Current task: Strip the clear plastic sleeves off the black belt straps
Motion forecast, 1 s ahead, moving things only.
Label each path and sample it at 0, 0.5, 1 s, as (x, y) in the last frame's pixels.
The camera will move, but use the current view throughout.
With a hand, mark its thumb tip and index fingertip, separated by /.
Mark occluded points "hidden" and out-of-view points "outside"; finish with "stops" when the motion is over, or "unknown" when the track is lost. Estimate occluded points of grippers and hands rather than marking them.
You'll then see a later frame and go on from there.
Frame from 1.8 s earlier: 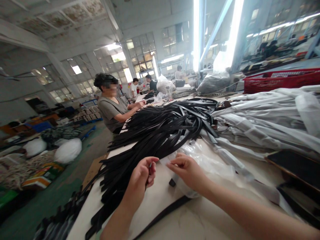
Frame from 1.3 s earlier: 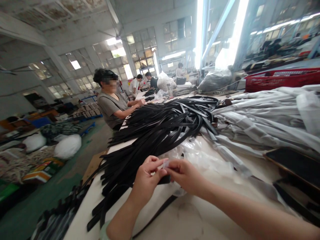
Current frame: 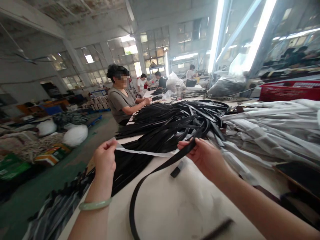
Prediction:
black belt strap: (145, 177) (230, 190) (229, 207)
clear plastic sleeve: (142, 153) (121, 154) (160, 158)
left hand: (119, 141)/(115, 141) (84, 144)/(77, 149) (160, 156)/(158, 163)
right hand: (194, 138)/(191, 142) (206, 130)/(206, 133) (176, 158)/(179, 167)

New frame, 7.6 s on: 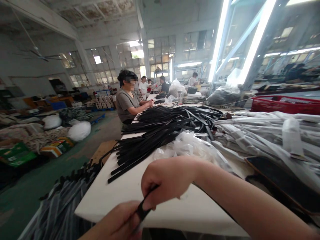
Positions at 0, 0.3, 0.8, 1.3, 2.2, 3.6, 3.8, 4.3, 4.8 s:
black belt strap: (143, 209) (156, 184) (162, 223) (163, 224) (161, 213) hidden hidden hidden hidden
clear plastic sleeve: (137, 225) (133, 199) (134, 237) (140, 234) (147, 227) hidden hidden hidden hidden
left hand: (144, 206)/(147, 216) (138, 196)/(132, 215) (141, 227)/outside (140, 234)/outside (151, 221)/outside unknown
right hand: (147, 209)/(156, 211) (162, 188)/(168, 191) (183, 223)/(180, 223) (186, 225)/(186, 229) (168, 210)/(163, 201) unknown

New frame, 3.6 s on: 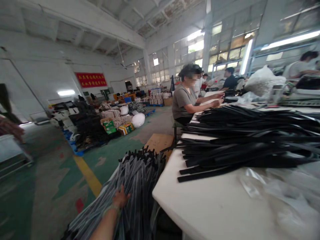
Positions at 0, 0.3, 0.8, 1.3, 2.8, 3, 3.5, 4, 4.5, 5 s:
clear plastic sleeve: hidden hidden hidden (299, 170) outside (279, 217) (229, 168) (228, 165) (203, 156) (226, 178)
black belt strap: hidden hidden hidden hidden hidden hidden hidden hidden (233, 157) outside

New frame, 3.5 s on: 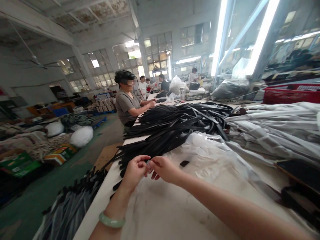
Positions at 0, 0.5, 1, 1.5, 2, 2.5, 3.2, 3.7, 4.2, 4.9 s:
clear plastic sleeve: (146, 170) (146, 167) (128, 168) (145, 180) (150, 181) (152, 182) (154, 182) (154, 181) (152, 179) (151, 185)
black belt strap: hidden hidden (152, 156) (193, 142) (195, 147) (197, 146) (196, 145) (195, 148) (168, 168) (167, 173)
left hand: (154, 163)/(150, 159) (150, 163)/(147, 155) (131, 157)/(130, 148) (153, 167)/(152, 160) (159, 168)/(157, 173) (161, 169)/(157, 175) (164, 172)/(161, 175) (163, 170)/(161, 174) (158, 172)/(159, 179) (160, 187)/(161, 177)
right hand: (149, 163)/(148, 170) (152, 161)/(152, 166) (150, 159)/(151, 161) (174, 166)/(175, 169) (172, 170)/(176, 175) (173, 166)/(175, 173) (173, 168)/(176, 174) (173, 171)/(176, 177) (177, 163)/(180, 167) (175, 168)/(180, 172)

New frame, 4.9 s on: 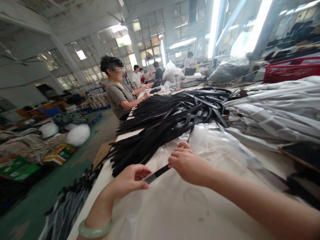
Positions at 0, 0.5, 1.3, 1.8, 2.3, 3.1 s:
clear plastic sleeve: (142, 187) (149, 198) (127, 227) (135, 225) (138, 211) (155, 186)
black belt strap: (161, 171) (168, 175) (161, 178) (166, 177) (166, 170) (168, 172)
left hand: (152, 188)/(154, 175) (167, 183)/(165, 190) (157, 185)/(154, 200) (162, 181)/(161, 194) (162, 171)/(161, 185) (170, 165)/(168, 179)
right hand: (170, 164)/(175, 169) (174, 167)/(179, 174) (175, 163)/(179, 165) (175, 163)/(180, 168) (179, 157)/(181, 163) (176, 163)/(178, 170)

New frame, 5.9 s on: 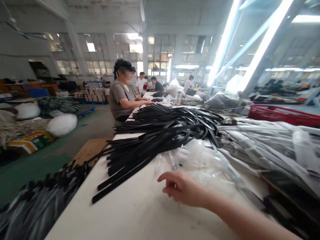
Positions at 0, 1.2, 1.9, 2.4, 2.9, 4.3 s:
clear plastic sleeve: hidden (152, 184) (160, 221) (175, 203) (171, 171) (147, 173)
right hand: (165, 185)/(161, 182) (181, 149)/(187, 156) (174, 230)/(156, 210) (182, 188)/(167, 183) (168, 169)/(169, 176) (187, 161)/(183, 161)

